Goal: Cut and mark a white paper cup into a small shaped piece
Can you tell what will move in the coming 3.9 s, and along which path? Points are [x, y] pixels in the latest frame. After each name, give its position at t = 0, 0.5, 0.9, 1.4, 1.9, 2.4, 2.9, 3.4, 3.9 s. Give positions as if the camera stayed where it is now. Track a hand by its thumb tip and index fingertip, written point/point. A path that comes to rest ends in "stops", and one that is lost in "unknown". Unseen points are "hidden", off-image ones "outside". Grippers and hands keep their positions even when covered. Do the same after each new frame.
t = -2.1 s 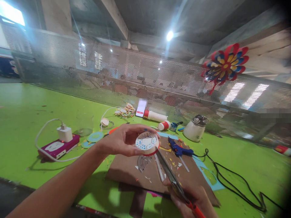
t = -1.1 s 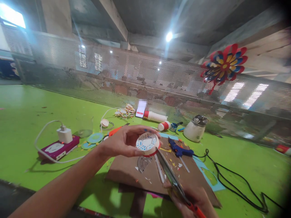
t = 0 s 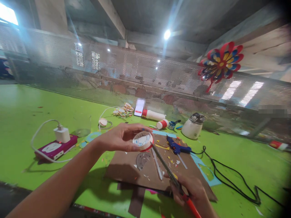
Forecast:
white and red paper cup base: [143, 142] [141, 143] [139, 144] [138, 143] [137, 133] [152, 136] stops
large scissors with red and yellow handles: [176, 183] [175, 182] [176, 181] [175, 182] [176, 178] stops
left hand: [143, 151]/[155, 134] [137, 157]/[152, 134] [137, 158]/[149, 138] [135, 156]/[147, 138] [134, 142]/[142, 126] [150, 147]/[155, 127] [150, 148]/[155, 129] [152, 147]/[156, 129] [154, 146]/[156, 129]
right hand: [175, 185]/[169, 193] [170, 182]/[163, 177] [172, 183]/[163, 176] [175, 185]/[165, 178] [175, 181]/[171, 180] [175, 184]/[170, 180] [174, 184]/[170, 182] [175, 184]/[170, 183] [174, 184]/[169, 184]

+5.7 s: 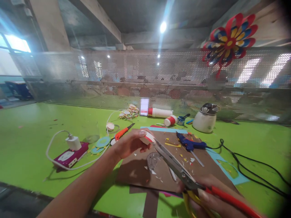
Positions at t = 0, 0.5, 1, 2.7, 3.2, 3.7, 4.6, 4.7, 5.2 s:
white and red paper cup base: [148, 137] [147, 140] [147, 141] [149, 137] [148, 133] [154, 133] [159, 136] stops
large scissors with red and yellow handles: hidden hidden [188, 184] hidden [188, 174] [191, 177] [195, 180] [196, 181] [199, 183]
left hand: [146, 134]/[153, 141] [145, 137]/[153, 144] [145, 138]/[154, 146] [145, 134]/[154, 140] [145, 141]/[153, 126] [157, 144]/[158, 124] [159, 147]/[160, 130] [158, 147]/[161, 131] [162, 152]/[161, 133]

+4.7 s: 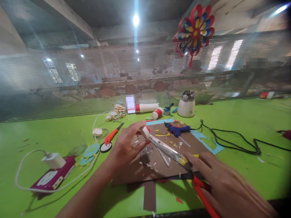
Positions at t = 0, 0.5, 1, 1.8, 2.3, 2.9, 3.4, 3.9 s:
left hand: [147, 141]/[147, 125] [151, 145]/[148, 127] [151, 145]/[147, 128] [150, 142]/[149, 126] [146, 136]/[141, 122] [147, 137]/[142, 122] [149, 139]/[144, 122] [151, 141]/[146, 122]
right hand: [200, 178]/[183, 158] [207, 179]/[186, 162] [211, 178]/[187, 162] unknown

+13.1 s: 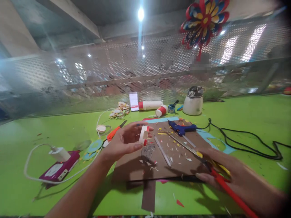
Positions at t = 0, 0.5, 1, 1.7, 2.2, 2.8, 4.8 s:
white and red paper cup base: [145, 135] [149, 135] [144, 127] [149, 132] [150, 134] [151, 135] [153, 137]
large scissors with red and yellow handles: [201, 158] [191, 165] [183, 162] [188, 166] [191, 168] [191, 169] [198, 179]
left hand: [142, 147]/[148, 125] [152, 146]/[151, 128] [149, 138]/[143, 123] [151, 144]/[147, 125] [155, 148]/[150, 127] [153, 146]/[148, 128] [155, 147]/[153, 129]
right hand: [195, 170]/[191, 155] [190, 174]/[184, 163] [199, 182]/[182, 158] [209, 187]/[185, 159] [209, 187]/[185, 157] [207, 190]/[189, 162] [207, 196]/[184, 181]

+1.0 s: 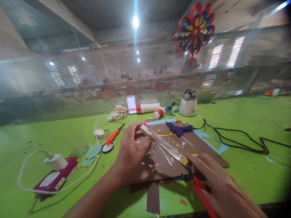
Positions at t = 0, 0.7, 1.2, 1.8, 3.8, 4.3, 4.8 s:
white and red paper cup base: [145, 129] [151, 133] [152, 135] [153, 136] [155, 138] [152, 137] [157, 140]
large scissors with red and yellow handles: [184, 161] [190, 165] [192, 167] [193, 168] [200, 176] hidden hidden
left hand: [151, 140]/[145, 125] [153, 145]/[149, 127] [158, 148]/[152, 129] [155, 147]/[150, 129] [157, 148]/[154, 130] [156, 146]/[154, 131] [160, 148]/[157, 131]
right hand: [200, 180]/[183, 157] [210, 183]/[186, 158] [210, 183]/[186, 156] [209, 186]/[190, 160] [209, 192]/[187, 179] unknown

